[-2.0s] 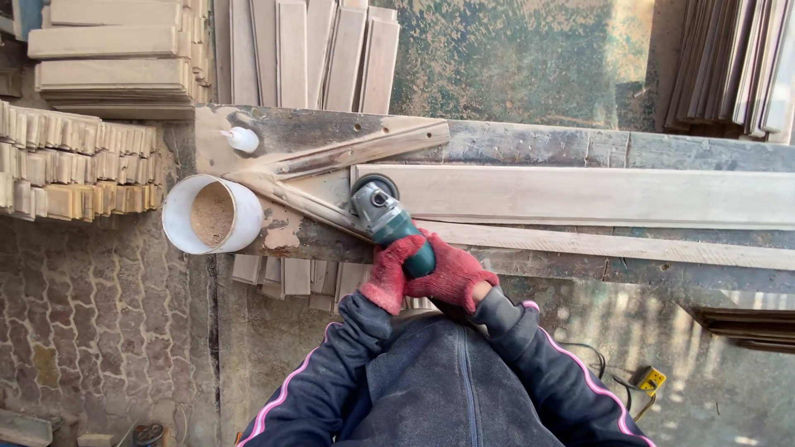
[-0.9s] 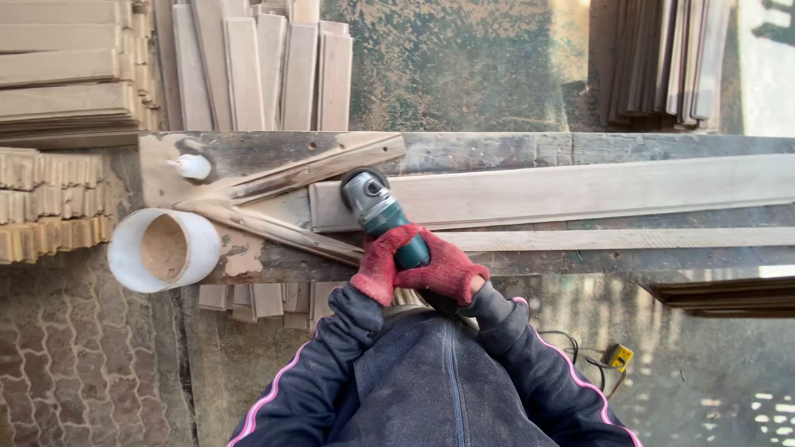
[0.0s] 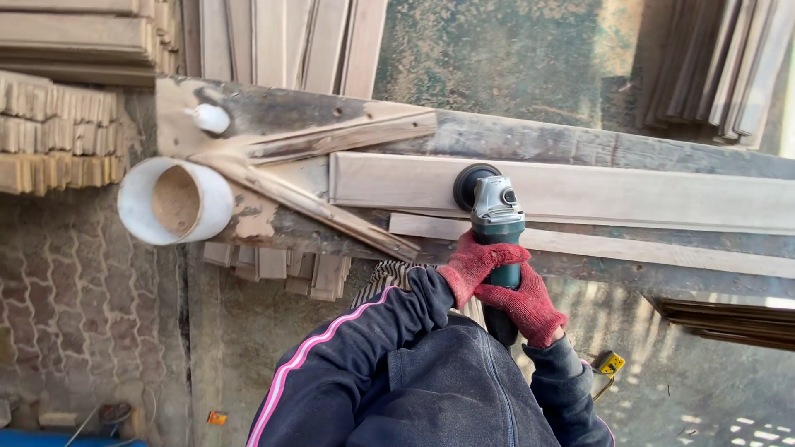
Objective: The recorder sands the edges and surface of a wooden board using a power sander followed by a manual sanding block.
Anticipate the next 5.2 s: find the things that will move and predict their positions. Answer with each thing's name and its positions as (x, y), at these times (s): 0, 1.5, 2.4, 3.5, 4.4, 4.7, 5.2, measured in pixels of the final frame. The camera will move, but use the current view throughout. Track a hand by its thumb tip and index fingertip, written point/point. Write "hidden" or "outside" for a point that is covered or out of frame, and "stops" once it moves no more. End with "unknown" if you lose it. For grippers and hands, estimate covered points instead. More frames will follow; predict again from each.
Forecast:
teal angle grinder sander: (497, 236) (355, 242) (425, 238) (464, 251) outside outside outside
left hand: (527, 249)/(512, 238) (402, 218)/(381, 216) (457, 216)/(439, 210) (455, 241)/(432, 231) (671, 284)/(647, 261) (766, 351)/(742, 330) outside
right hand: (467, 295)/(489, 273) (357, 285)/(386, 236) (405, 277)/(435, 247) (409, 296)/(431, 258) (637, 323)/(653, 284) (776, 418)/(766, 368) outside

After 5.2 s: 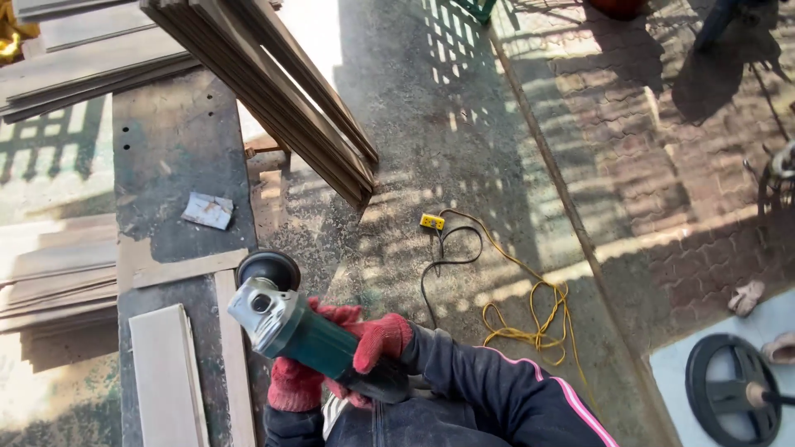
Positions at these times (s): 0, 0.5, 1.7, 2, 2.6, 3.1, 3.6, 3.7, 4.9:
teal angle grinder sander: (313, 339) (258, 89) hidden hidden (136, 186) stops
left hand: (304, 288)/(301, 272) (174, 301)/(162, 301) (146, 430)/outside outside outside outside outside outside outside
right hand: (358, 363)/(299, 336) (298, 158)/(302, 113) unknown

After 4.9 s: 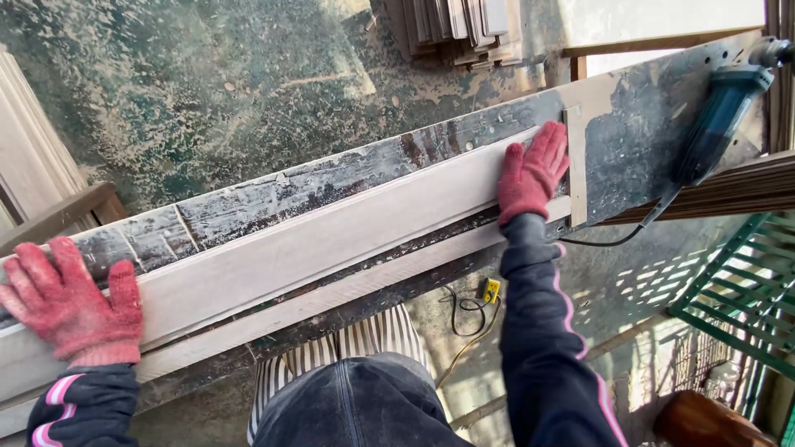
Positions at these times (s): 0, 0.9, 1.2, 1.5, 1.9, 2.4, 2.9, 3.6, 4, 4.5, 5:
left hand: (127, 260)/(56, 241) (128, 263)/(48, 242) (131, 255)/(52, 235) (123, 259)/(47, 239) (127, 257)/(49, 236) (130, 257)/(50, 235) (130, 258)/(50, 238) (137, 256)/(52, 234) (145, 259)/(62, 239) (141, 251)/(48, 234) (139, 255)/(56, 235)
right hand: (509, 150)/(543, 129) (391, 225)/(415, 179) (228, 314)/(219, 253) (418, 183)/(453, 150) (330, 298)/(317, 248) (292, 312)/(256, 267) (258, 331)/(219, 285) (349, 294)/(324, 249) (249, 341)/(216, 281) (258, 238)/(258, 186) (362, 190)/(388, 144)

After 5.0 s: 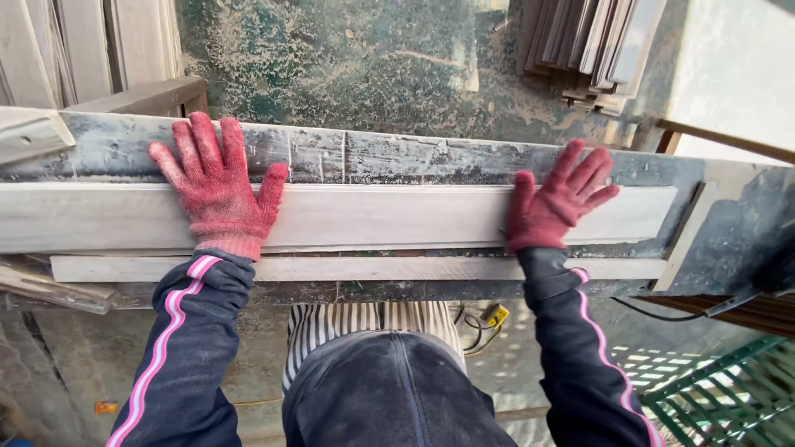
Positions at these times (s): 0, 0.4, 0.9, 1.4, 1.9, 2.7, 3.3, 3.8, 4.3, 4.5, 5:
left hand: (286, 161)/(230, 115) (272, 160)/(228, 119) (264, 161)/(229, 122) (266, 165)/(225, 121) (256, 163)/(221, 126) (242, 168)/(217, 124) (247, 168)/(215, 125) (256, 161)/(215, 124) (267, 156)/(225, 119) (277, 158)/(227, 117) (36, 244)/outside
right hand: (495, 170)/(548, 135) (378, 184)/(401, 136) (328, 185)/(350, 140) (326, 167)/(353, 120) (367, 154)/(404, 102) (629, 143)/(687, 135) (481, 135)/(549, 90) (535, 122)/(601, 99) (679, 160)/(728, 159) (468, 173)/(504, 136) (306, 232)/(302, 183)

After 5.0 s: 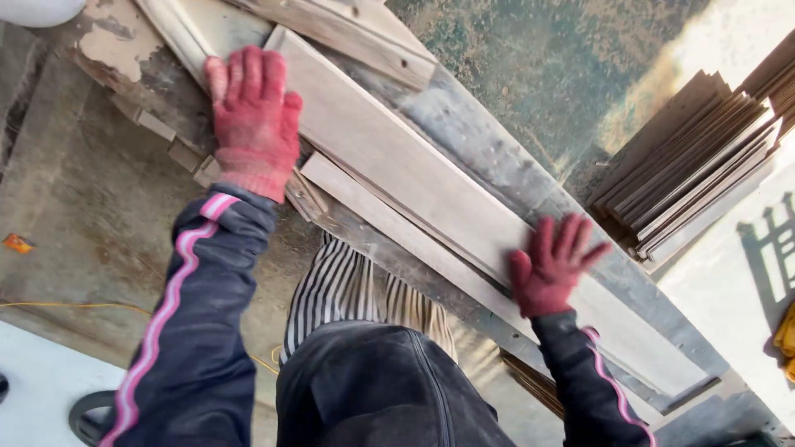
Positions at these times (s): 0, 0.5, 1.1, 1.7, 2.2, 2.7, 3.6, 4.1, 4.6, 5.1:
left hand: (298, 103)/(277, 60) (278, 119)/(254, 64) (284, 118)/(267, 91) (325, 129)/(301, 69) (327, 142)/(305, 84) (314, 138)/(302, 90) (314, 135)/(304, 84) (314, 126)/(320, 86) (315, 120)/(316, 78) (315, 119)/(312, 77)
right hand: (506, 252)/(538, 216) (418, 231)/(437, 185) (363, 187)/(379, 136) (337, 132)/(361, 80) (474, 169)/(535, 155) (623, 252)/(669, 257) (478, 195)/(538, 179) (422, 139)/(483, 115) (451, 144)/(504, 135) (458, 152)/(514, 142)

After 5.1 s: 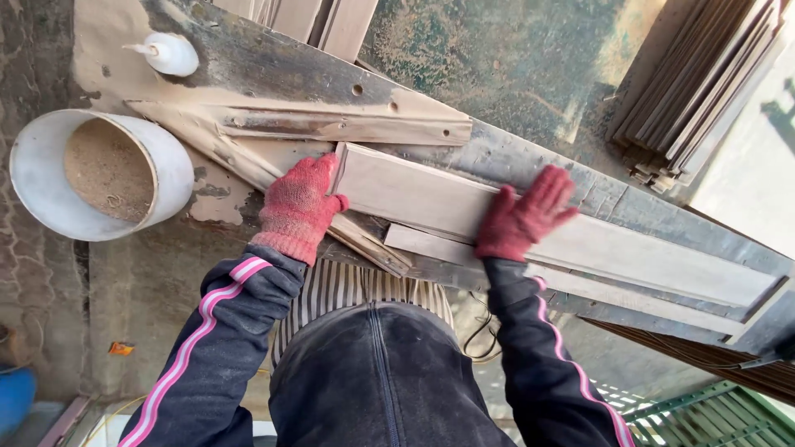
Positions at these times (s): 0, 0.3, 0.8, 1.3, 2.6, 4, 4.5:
long pale wooden board: (565, 238) (565, 238) (565, 238) (565, 238) (633, 268) (792, 374) (790, 365)
left hand: (352, 204)/(332, 161) (351, 200)/(333, 158) (347, 200)/(331, 163) (340, 190)/(325, 165) (363, 101)/(357, 110) (453, 157)/(541, 145) (461, 155)/(551, 141)
right hand: (488, 184)/(541, 164) (404, 179)/(443, 140) (393, 178)/(427, 137) (366, 158)/(399, 116) (582, 246)/(615, 237) (480, 299)/(566, 249) (536, 320)/(620, 287)

